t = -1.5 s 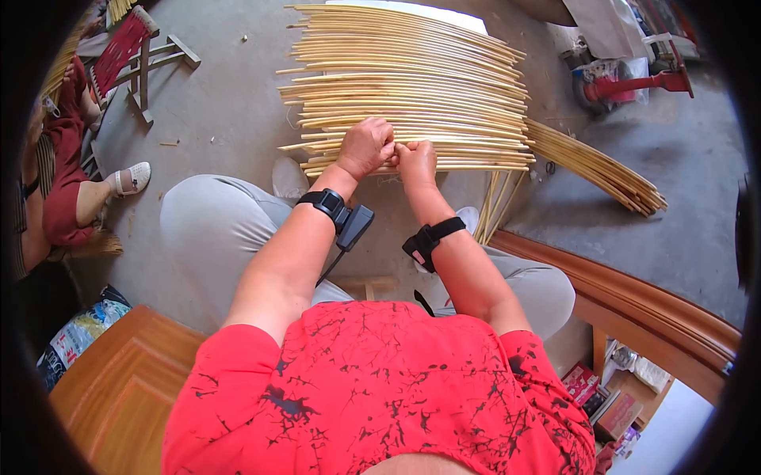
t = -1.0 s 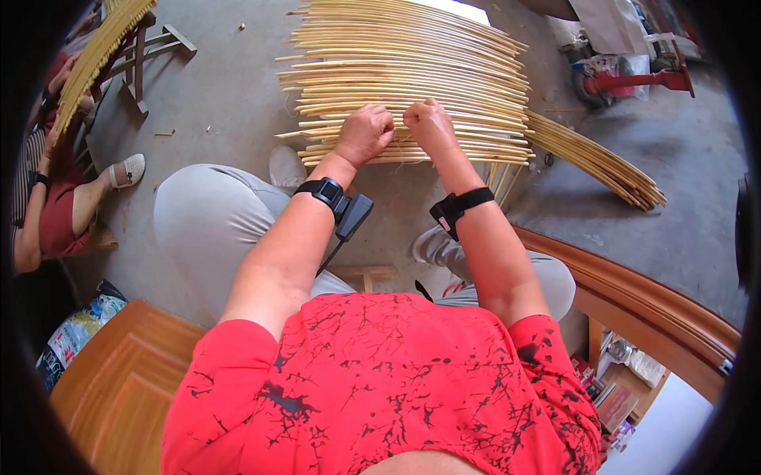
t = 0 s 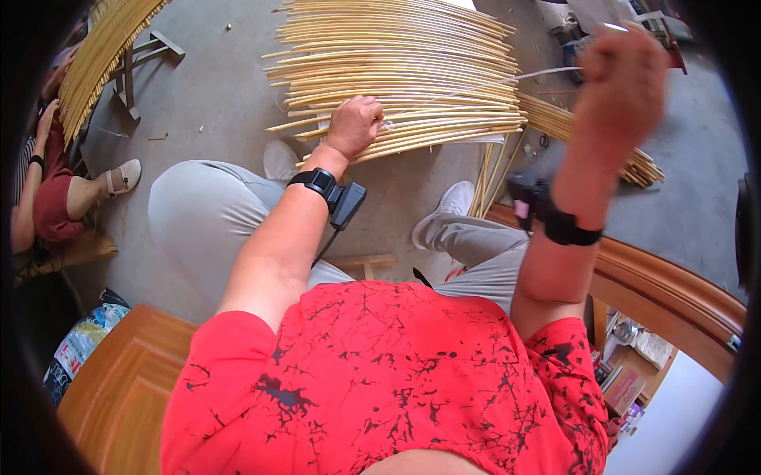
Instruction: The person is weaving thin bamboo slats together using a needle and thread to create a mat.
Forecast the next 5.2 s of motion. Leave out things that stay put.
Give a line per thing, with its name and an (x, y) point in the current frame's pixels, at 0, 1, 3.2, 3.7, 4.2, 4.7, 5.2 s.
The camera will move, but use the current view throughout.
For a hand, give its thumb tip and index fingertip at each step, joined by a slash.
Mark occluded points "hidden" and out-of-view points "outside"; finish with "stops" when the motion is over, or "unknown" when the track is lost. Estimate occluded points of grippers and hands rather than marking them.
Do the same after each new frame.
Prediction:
needle with white thread: (583, 68) (698, 290) (396, 130) (396, 129) (393, 126) (389, 119) (382, 105)

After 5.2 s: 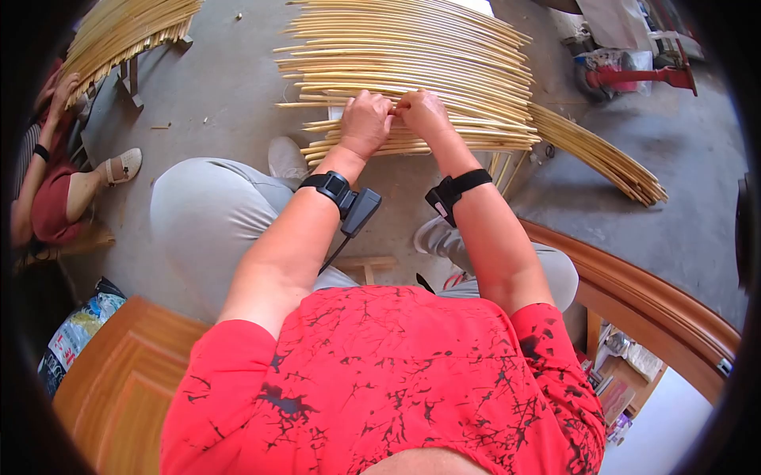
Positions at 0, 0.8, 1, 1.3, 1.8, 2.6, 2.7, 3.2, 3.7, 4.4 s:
needle with white thread: (396, 108) (412, 85) (539, 63) (736, 225) (706, 313) (620, 216) (619, 218) (619, 224) (617, 222) (606, 218)
bamboo slat mat: (410, 74) (408, 73) (409, 72) (413, 72) (421, 76) (454, 86) (459, 88) (457, 72) (450, 73) (446, 73)
right hand: (401, 103)/(403, 99) (427, 49)/(425, 52) (569, 18)/(565, 20) unknown

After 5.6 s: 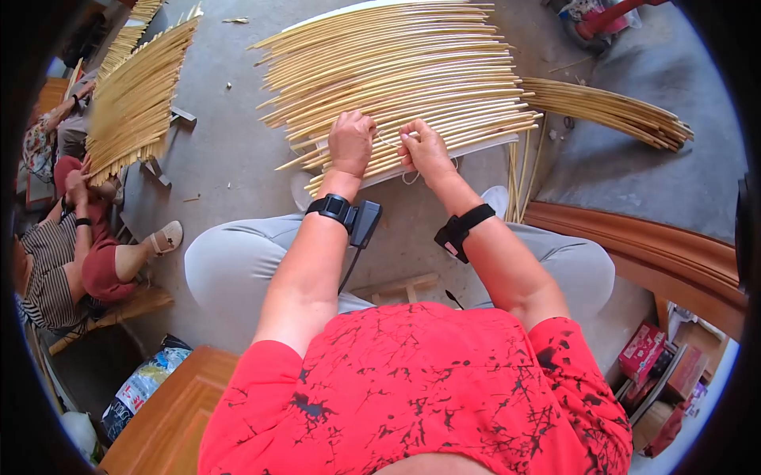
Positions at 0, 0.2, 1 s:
needle with white thread: (411, 134) (408, 136) (396, 142)

